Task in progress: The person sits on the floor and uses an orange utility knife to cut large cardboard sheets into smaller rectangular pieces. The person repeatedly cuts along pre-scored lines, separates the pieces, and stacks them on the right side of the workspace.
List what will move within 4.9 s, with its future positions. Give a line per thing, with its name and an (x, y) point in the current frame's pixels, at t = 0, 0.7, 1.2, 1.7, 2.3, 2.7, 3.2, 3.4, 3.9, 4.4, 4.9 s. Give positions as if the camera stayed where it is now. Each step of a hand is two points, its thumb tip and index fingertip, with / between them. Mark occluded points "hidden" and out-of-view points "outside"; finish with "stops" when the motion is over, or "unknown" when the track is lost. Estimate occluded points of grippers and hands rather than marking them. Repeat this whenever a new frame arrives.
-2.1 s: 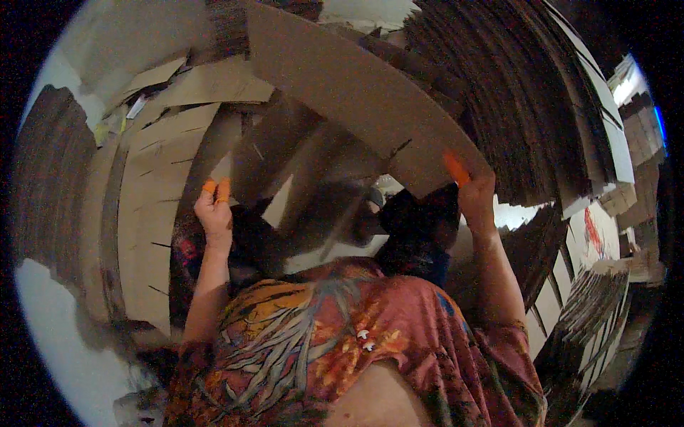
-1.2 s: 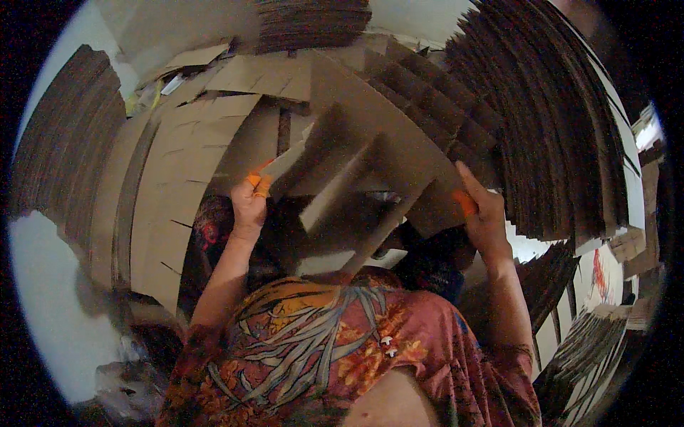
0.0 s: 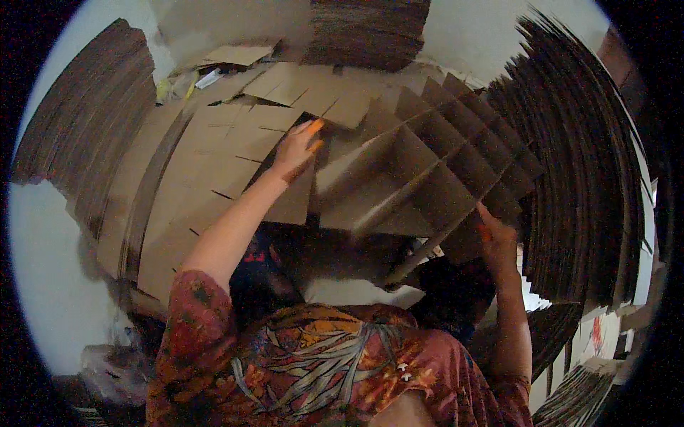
cardboard divider grid: (425, 169) (429, 166) (429, 166) (429, 166) (433, 182) (432, 178) (451, 190) (430, 177) (498, 76) hidden (634, 153)
short slotted cardboard strip: (310, 94) (301, 66) (472, 151) (407, 187) (398, 197) (391, 207) hidden hidden hidden hidden hidden
left hand: (319, 141)/(320, 123) (314, 80)/(316, 71) (338, 172)/(345, 149) (307, 134)/(311, 121) (317, 164)/(313, 146) (324, 163)/(314, 138) (330, 172)/(335, 151) (365, 223)/(372, 198) (385, 261)/(396, 242) (371, 269)/(375, 258) (359, 275)/(363, 260)
right hand: (485, 228)/(480, 203) (472, 223)/(487, 195) (500, 250)/(516, 225) (458, 260)/(458, 253) (439, 266)/(450, 248) (448, 264)/(450, 236) (491, 214)/(510, 205) (406, 218)/(447, 192) (498, 251)/(510, 206) unknown

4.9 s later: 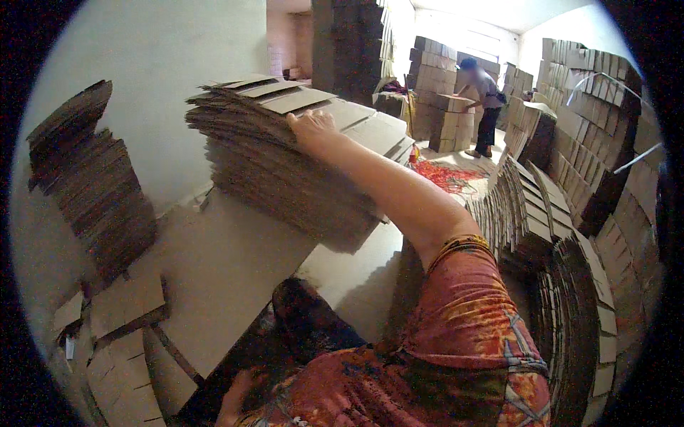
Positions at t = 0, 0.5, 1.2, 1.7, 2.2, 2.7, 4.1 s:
cardboard divider grid: (299, 104) (310, 104) (347, 138) stops
long slotted cardboard sheet: (126, 384) (126, 384) (126, 384) (126, 384) (125, 420) outside outside
left hand: (267, 379)/(260, 369) (261, 381)/(257, 371) (259, 374)/(258, 366) (189, 398)/(171, 385) (137, 421)/(123, 408) (184, 386)/(176, 376) (262, 337)/(255, 333)
right hand: (297, 130)/(292, 118) (297, 140)/(294, 114) (282, 329)/(277, 322) (287, 350)/(281, 342) (290, 356)/(282, 349) (259, 343)/(251, 344) (271, 362)/(258, 350)

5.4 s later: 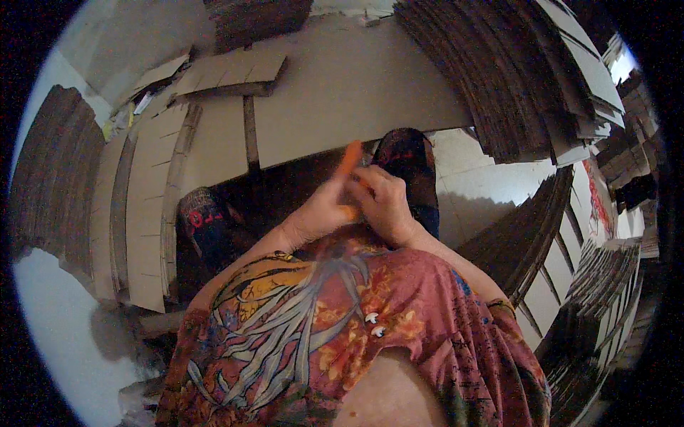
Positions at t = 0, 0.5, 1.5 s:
left hand: (362, 207)/(359, 144) (341, 215)/(348, 169) (336, 201)/(340, 192)
right hand: (352, 184)/(353, 174) (345, 184)/(352, 183) (342, 189)/(344, 187)

